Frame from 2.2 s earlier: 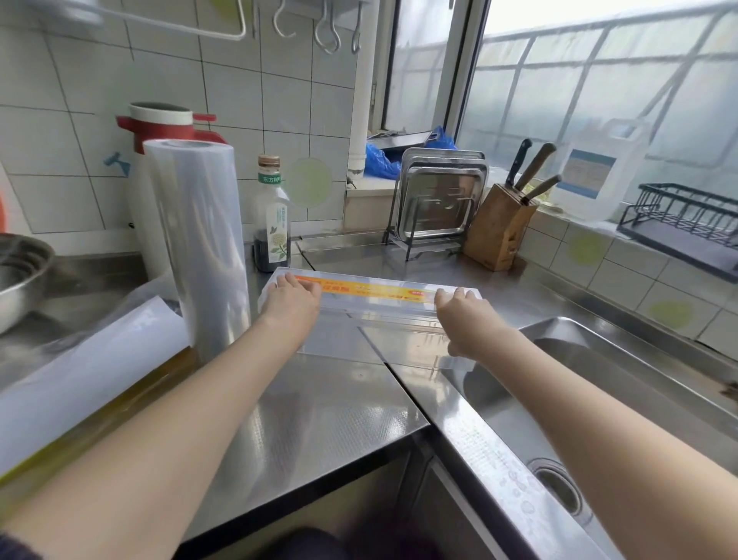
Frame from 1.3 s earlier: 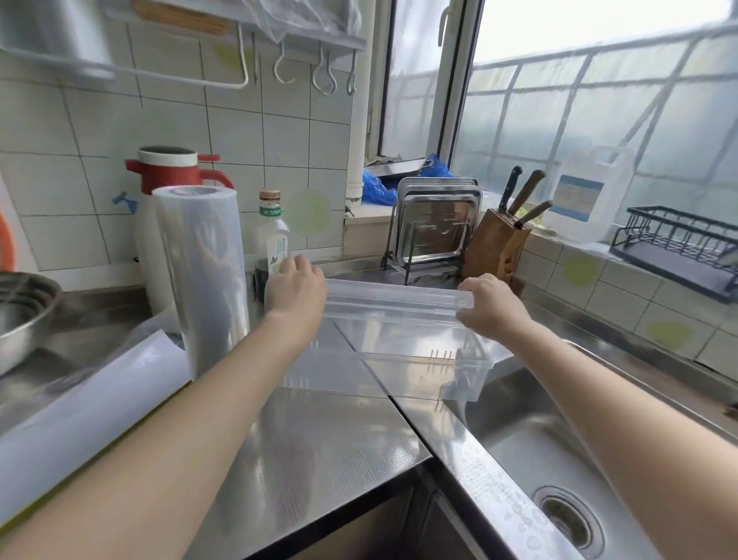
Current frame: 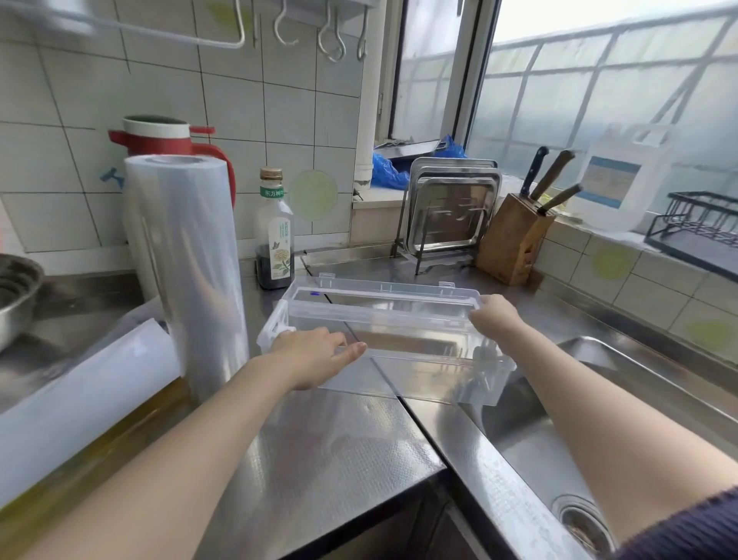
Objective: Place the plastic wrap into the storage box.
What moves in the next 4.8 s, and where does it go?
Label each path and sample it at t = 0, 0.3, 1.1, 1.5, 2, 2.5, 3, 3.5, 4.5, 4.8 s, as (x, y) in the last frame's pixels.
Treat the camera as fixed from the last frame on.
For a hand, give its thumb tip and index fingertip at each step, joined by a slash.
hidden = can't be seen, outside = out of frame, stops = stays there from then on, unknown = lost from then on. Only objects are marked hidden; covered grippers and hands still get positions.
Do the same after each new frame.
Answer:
clear plastic storage box with hinged lid: (383, 350) (382, 353) (381, 358) (382, 361) stops
white plastic roll end holder: (280, 331) (280, 331) hidden hidden hidden hidden hidden (344, 330) (348, 330) (363, 298)
white plastic roll end holder: (487, 356) (487, 356) hidden hidden hidden hidden hidden hidden (501, 334) (498, 309)
left hand: (364, 341)/(345, 352) (363, 342)/(342, 352) (278, 338)/(289, 343) (281, 330)/(289, 318) (276, 328)/(267, 301) (276, 334)/(267, 314) (313, 319)/(306, 294) (322, 337)/(311, 307) (320, 332)/(320, 304) (342, 300)/(346, 297)
right hand: (476, 315)/(475, 316) (475, 319)/(478, 309) (472, 336)/(477, 338) (494, 338)/(499, 341) (507, 348)/(507, 341) (505, 346)/(510, 336) (507, 342)/(508, 335) (511, 340)/(499, 332) (512, 309)/(507, 320) (502, 290)/(506, 296)

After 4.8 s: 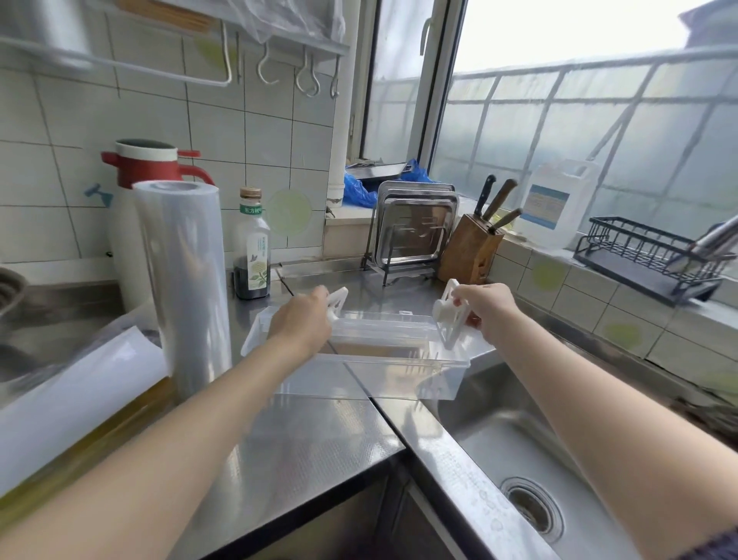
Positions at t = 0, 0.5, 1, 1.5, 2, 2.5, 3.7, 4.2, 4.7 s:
roll of plastic wrap: (189, 289) (189, 289) (189, 289) (189, 289) (176, 305) (177, 306) (172, 313) (175, 325) (197, 276)
white plastic roll end holder: (334, 304) (350, 262) (238, 153) (181, 163) (191, 177) (204, 182) (195, 182) (228, 193) (255, 124)
white plastic roll end holder: (450, 313) (403, 291) (340, 260) (330, 260) (332, 274) (339, 283) (354, 294) (340, 299) (342, 291)
left hand: (316, 306)/(320, 303) (322, 256)/(367, 249) (215, 167)/(239, 157) (137, 169)/(173, 157) (150, 168)/(174, 175) (243, 211)/(214, 179) (210, 219)/(174, 172) (233, 228)/(204, 177) (269, 168)/(236, 101)
right hand: (452, 297)/(455, 301) (402, 272)/(411, 276) (339, 236)/(345, 242) (330, 239)/(338, 242) (332, 252)/(339, 257) (339, 261)/(347, 266) (355, 269)/(359, 275) (343, 283)/(349, 284) (349, 276)/(356, 275)

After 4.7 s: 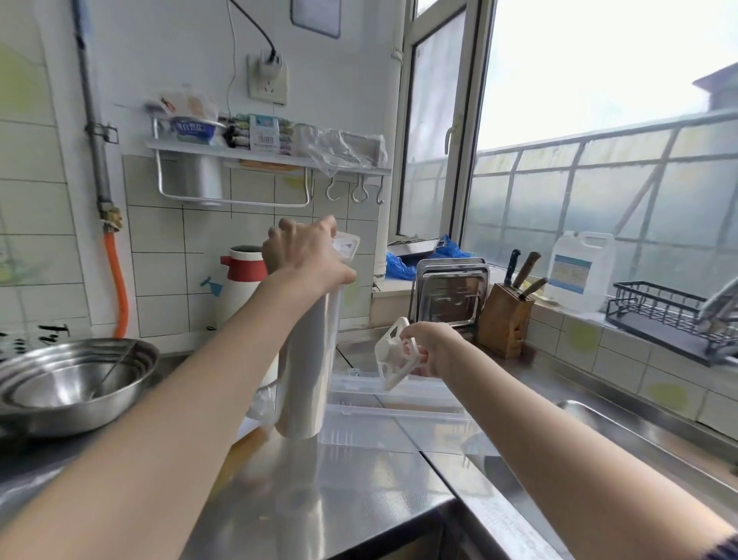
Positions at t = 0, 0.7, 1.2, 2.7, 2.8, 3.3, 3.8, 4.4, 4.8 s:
roll of plastic wrap: (309, 345) (364, 282) (419, 298) (409, 376) (408, 380) (415, 385) (409, 405) stops
white plastic roll end holder: (341, 247) (369, 179) (370, 196) (328, 346) (327, 351) (331, 360) (326, 379) (326, 386) (327, 387)
white plastic roll end holder: (395, 354) (443, 337) (469, 386) (496, 385) (495, 386) (501, 389) (492, 399) (489, 391) hidden
left hand: (350, 273)/(329, 234) (390, 205)/(359, 166) (400, 208)/(363, 186) (342, 340)/(331, 347) (336, 344)/(338, 351) (339, 353)/(346, 370) (333, 373)/(322, 380) (332, 382)/(325, 377) (334, 384)/(326, 375)
right hand: (400, 343)/(406, 341) (447, 325)/(449, 327) (481, 364)/(470, 372) (491, 370)/(490, 376) (490, 370)/(490, 378) (498, 369)/(498, 381) (491, 386)/(493, 400) (492, 386)/(496, 397) (501, 396)/(491, 401)

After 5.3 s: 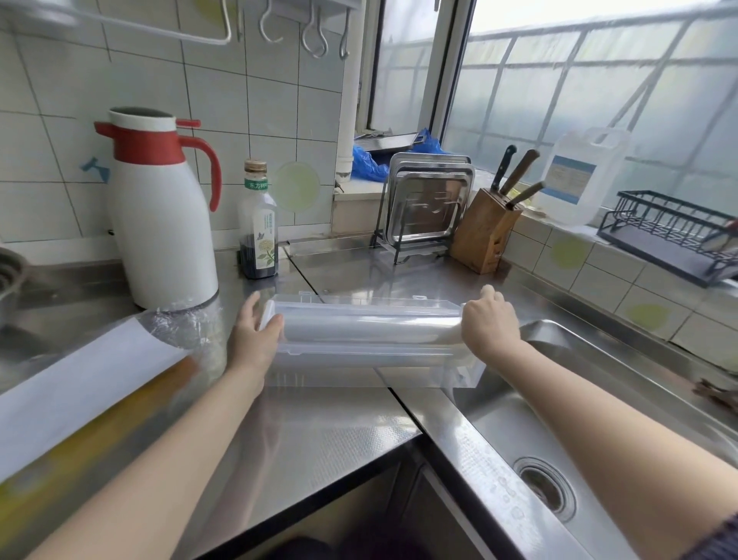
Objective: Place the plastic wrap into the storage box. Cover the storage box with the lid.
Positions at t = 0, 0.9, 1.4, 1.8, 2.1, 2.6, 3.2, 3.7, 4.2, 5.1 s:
roll of plastic wrap: (371, 333) (374, 335) (369, 341) (370, 338) (368, 340) (372, 339) (372, 338) (376, 339) (371, 343) (378, 347)
white plastic roll end holder: (268, 315) (265, 330) (263, 338) (265, 335) (264, 334) (261, 333) (264, 330) hidden hidden hidden
left hand: (277, 313)/(266, 295) (264, 308)/(264, 313) (274, 309)/(290, 319) (277, 310)/(281, 316) (272, 313)/(284, 305) (270, 313)/(277, 296) (270, 310)/(268, 284) (263, 313)/(270, 292) (283, 346)/(286, 312) (305, 356)/(296, 329)
right hand: (481, 313)/(473, 322) (477, 317)/(479, 302) (469, 314)/(469, 303) (470, 313)/(471, 299) (470, 312)/(459, 321) (494, 300)/(458, 325) (493, 271)/(479, 298) (471, 293)/(461, 298) (462, 331)/(456, 327) (454, 376)/(453, 355)

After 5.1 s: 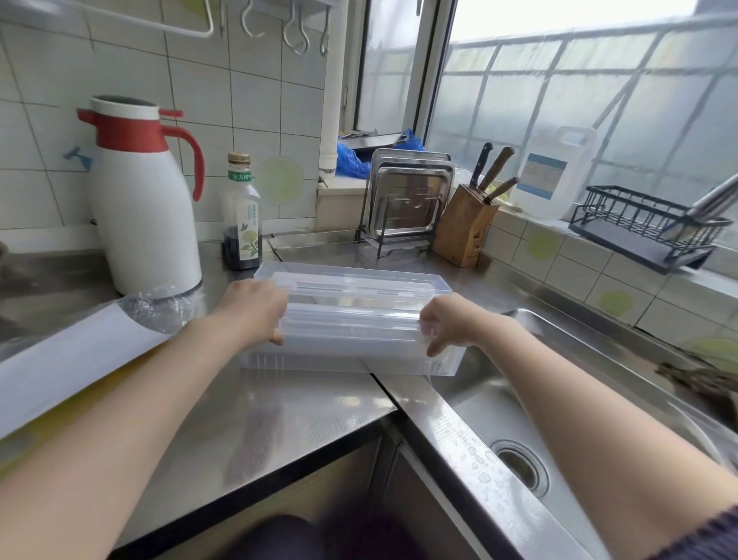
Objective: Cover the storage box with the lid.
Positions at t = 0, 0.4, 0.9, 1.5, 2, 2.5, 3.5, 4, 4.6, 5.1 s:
left hand: (284, 336)/(276, 310) (290, 331)/(282, 304) (293, 326)/(283, 301) (310, 312)/(290, 309) (320, 292)/(307, 305) (313, 295)/(298, 304) (310, 296)/(303, 305) (309, 295)/(298, 308) (312, 298)/(302, 306) (305, 303)/(289, 320)
right hand: (428, 354)/(427, 335) (430, 351)/(427, 338) (429, 342)/(423, 332) (399, 314)/(414, 318) (402, 304)/(405, 318) (402, 303)/(402, 320) (403, 304)/(410, 321) (407, 304)/(405, 314) (410, 299)/(410, 318) (411, 295)/(423, 327)

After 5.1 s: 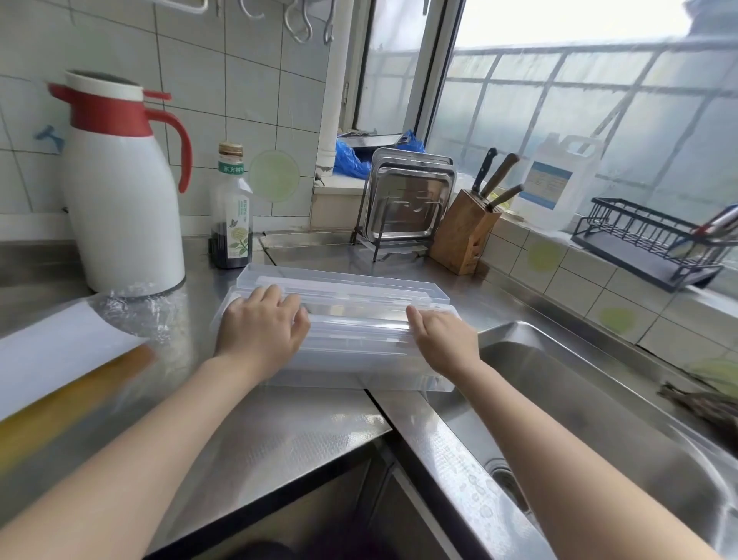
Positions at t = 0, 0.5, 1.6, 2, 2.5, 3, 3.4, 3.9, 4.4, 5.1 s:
left hand: (297, 310)/(278, 328) (307, 305)/(293, 312) (301, 309)/(282, 326) (294, 307)/(279, 325) (294, 308)/(280, 324) (294, 309)/(279, 325) (293, 308)/(279, 327) (295, 311)/(279, 329) (283, 308)/(294, 316) (255, 304)/(264, 313)
right hand: (411, 305)/(423, 340) (416, 308)/(422, 330) (434, 311)/(419, 315) (441, 314)/(434, 321) (430, 308)/(422, 320) (413, 316)/(410, 320) (413, 311)/(411, 323) (418, 311)/(415, 322) (397, 317)/(395, 323) (394, 317)/(391, 320)

